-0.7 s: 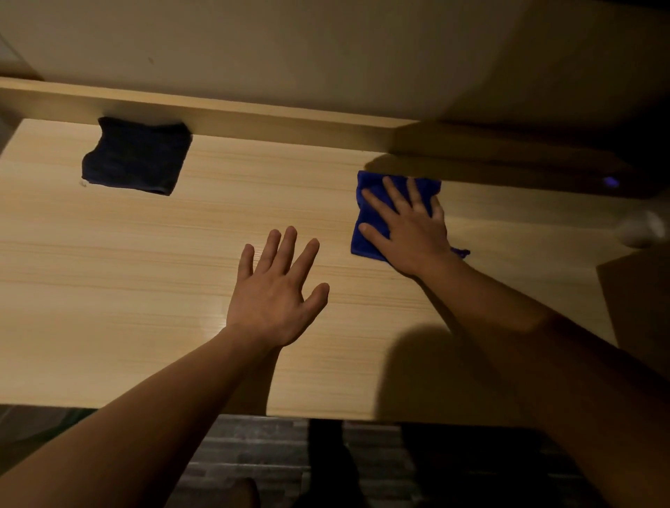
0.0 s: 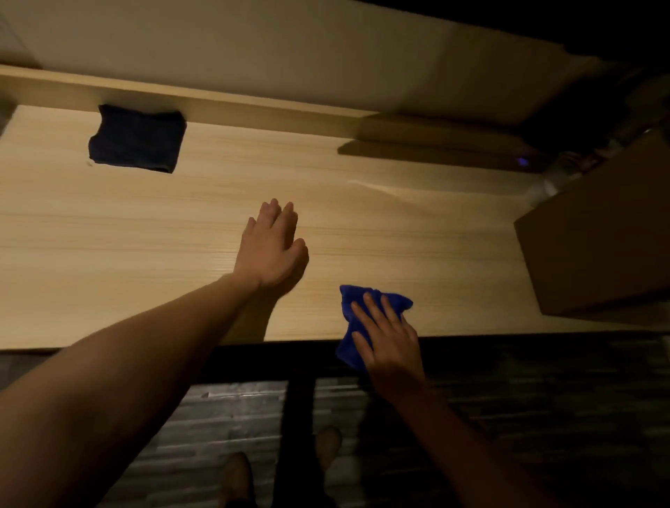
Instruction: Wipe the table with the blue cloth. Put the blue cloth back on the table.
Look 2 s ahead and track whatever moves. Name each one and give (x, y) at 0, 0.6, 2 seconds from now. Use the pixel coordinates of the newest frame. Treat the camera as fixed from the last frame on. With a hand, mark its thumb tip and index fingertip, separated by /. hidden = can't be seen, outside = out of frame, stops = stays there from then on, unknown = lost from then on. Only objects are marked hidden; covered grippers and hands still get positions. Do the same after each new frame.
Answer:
blue cloth: (371, 325) (147, 274) (46, 137)
left hand: (302, 236)/(289, 205) (113, 236)/(154, 235) (46, 132)/(35, 99)
right hand: (357, 331)/(357, 301) (143, 268)/(157, 201) (39, 131)/(67, 106)

